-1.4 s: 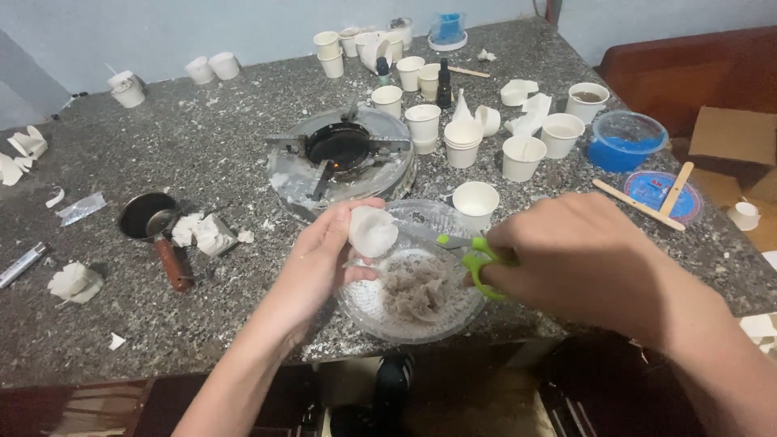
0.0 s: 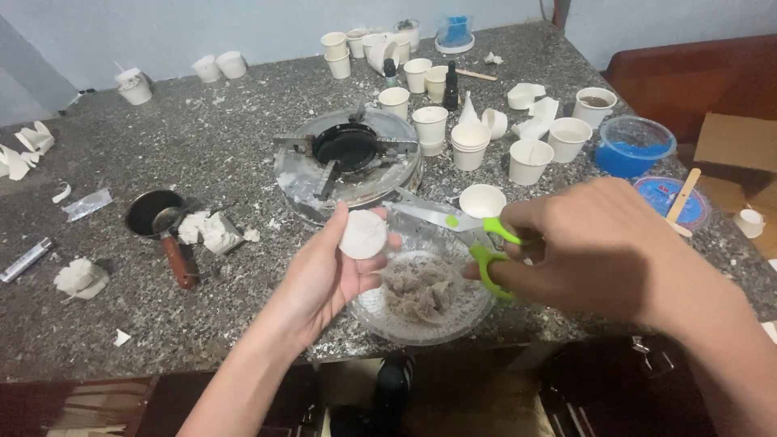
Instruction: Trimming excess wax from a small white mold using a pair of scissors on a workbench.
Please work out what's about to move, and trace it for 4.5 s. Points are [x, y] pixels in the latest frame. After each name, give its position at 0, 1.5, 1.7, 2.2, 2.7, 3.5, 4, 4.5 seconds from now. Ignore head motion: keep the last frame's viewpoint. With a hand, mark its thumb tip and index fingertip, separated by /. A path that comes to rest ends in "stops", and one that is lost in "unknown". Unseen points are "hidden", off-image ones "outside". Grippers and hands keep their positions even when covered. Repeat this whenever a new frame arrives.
small white wax candle: [363, 234] [384, 234] [381, 231] [376, 229] [376, 223] [382, 229] [383, 245] [393, 240]
green-handled scissors: [467, 227] [456, 248] [456, 241] [455, 246] [464, 227] [456, 241] [452, 252] [454, 234]
left hand: [345, 203]/[392, 215] [370, 219]/[386, 209] [365, 219]/[384, 206] [358, 216]/[380, 203] [354, 211]/[377, 196] [370, 220]/[391, 195] [372, 221]/[403, 215] [379, 224]/[408, 224]
right hand: [487, 262]/[542, 280] [481, 271]/[536, 288] [483, 258]/[538, 279] [475, 281]/[531, 284] [481, 252]/[541, 275] [480, 274]/[542, 277] [466, 276]/[529, 283] [486, 240]/[541, 275]

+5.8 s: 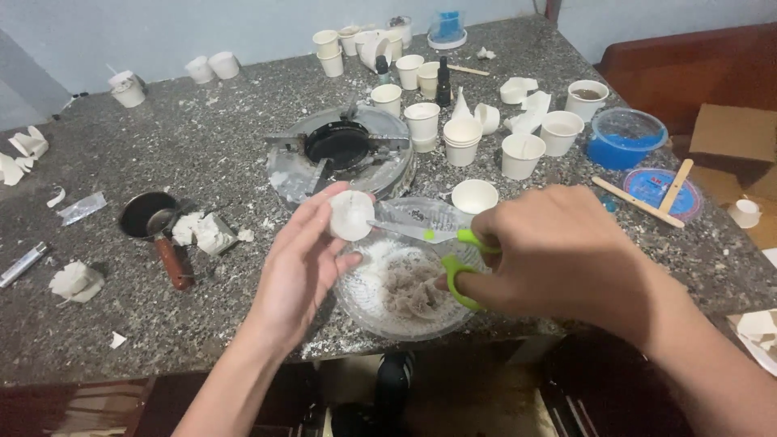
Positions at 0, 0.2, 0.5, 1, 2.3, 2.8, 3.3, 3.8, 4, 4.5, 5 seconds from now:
small white wax candle: [352, 215] [357, 214] [366, 220] [361, 225] [355, 222] [369, 230] [366, 234] [349, 230] [347, 227] [363, 242] [352, 231]
green-handled scissors: [443, 239] [439, 240] [442, 237] [449, 239] [449, 241] [442, 248] stops
left hand: [329, 211]/[354, 190] [346, 218]/[358, 184] [365, 227]/[374, 185] [356, 228]/[364, 187] [350, 228]/[355, 185] [373, 246]/[378, 200] [372, 250]/[377, 201] [351, 246]/[357, 200] [346, 243]/[353, 196] [362, 258]/[371, 209] [344, 245]/[354, 195]
right hand: [458, 277]/[517, 281] [451, 277]/[511, 281] [451, 275]/[513, 280] [478, 256]/[528, 283] [459, 275]/[524, 280] [460, 282]/[513, 279] [467, 281]/[519, 282] [463, 275]/[521, 284] [457, 282]/[516, 282] [475, 269]/[527, 287] [461, 284]/[523, 280]

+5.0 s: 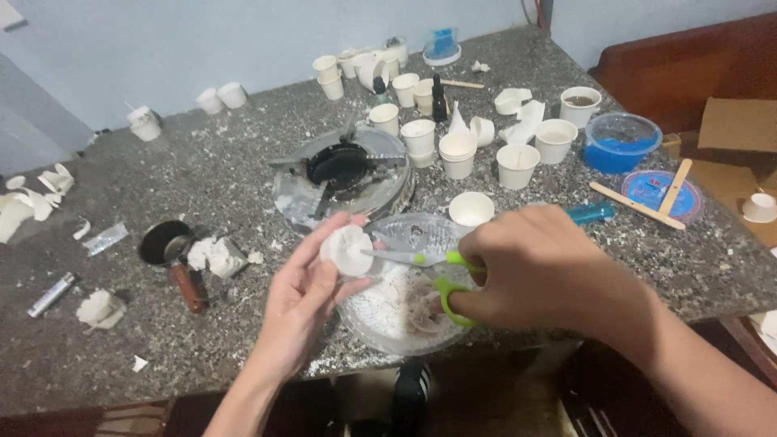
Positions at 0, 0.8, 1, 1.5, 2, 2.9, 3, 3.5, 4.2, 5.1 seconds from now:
small white wax candle: [348, 250] [347, 256] [350, 254] [345, 259] [329, 251] [331, 251] [332, 249] [351, 257] [336, 251] [336, 252]
green-handled scissors: [435, 263] [435, 263] [427, 268] [419, 270] [435, 252] [426, 243] [425, 246] [421, 264] stops
left hand: [340, 265]/[350, 216] [336, 267]/[345, 218] [339, 268]/[347, 219] [350, 272]/[351, 218] [316, 253]/[328, 211] [309, 248]/[335, 216] [311, 249]/[330, 215] [346, 263]/[351, 226] [325, 253]/[334, 217] [331, 258]/[333, 219]
right hand: [457, 296]/[514, 290] [461, 292]/[510, 295] [445, 302]/[495, 290] [437, 302]/[478, 290] [457, 274]/[501, 285] [444, 267]/[488, 288] [445, 269]/[494, 285] [435, 293]/[483, 289] [445, 299]/[496, 293] [438, 292]/[482, 293]

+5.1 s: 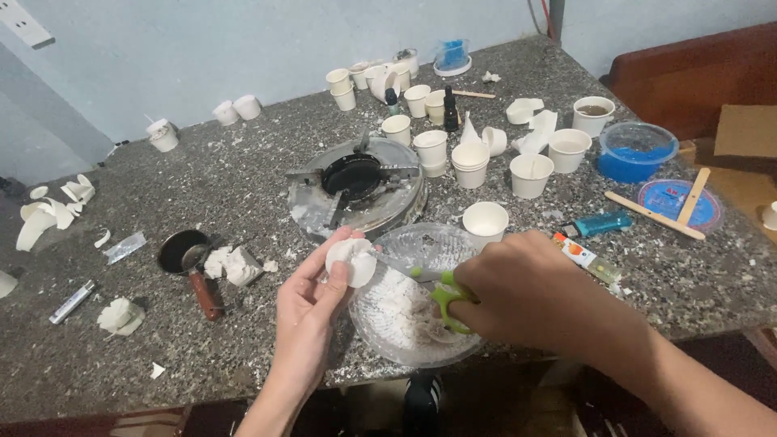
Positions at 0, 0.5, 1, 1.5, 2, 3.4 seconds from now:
small white wax candle: [352, 262] [356, 260] [342, 254] [353, 260] [357, 261] [359, 279]
green-handled scissors: [431, 278] [427, 283] [441, 266] [430, 285] [436, 274] [430, 282]
left hand: [348, 268]/[348, 229] [364, 273]/[354, 229] [342, 262]/[338, 222] [352, 268]/[352, 228] [348, 262]/[356, 230] [363, 267]/[379, 275]
right hand: [453, 302]/[497, 303] [437, 318]/[491, 311] [455, 286]/[504, 306] [458, 296]/[498, 318] [459, 292]/[500, 308] [445, 312]/[486, 297]

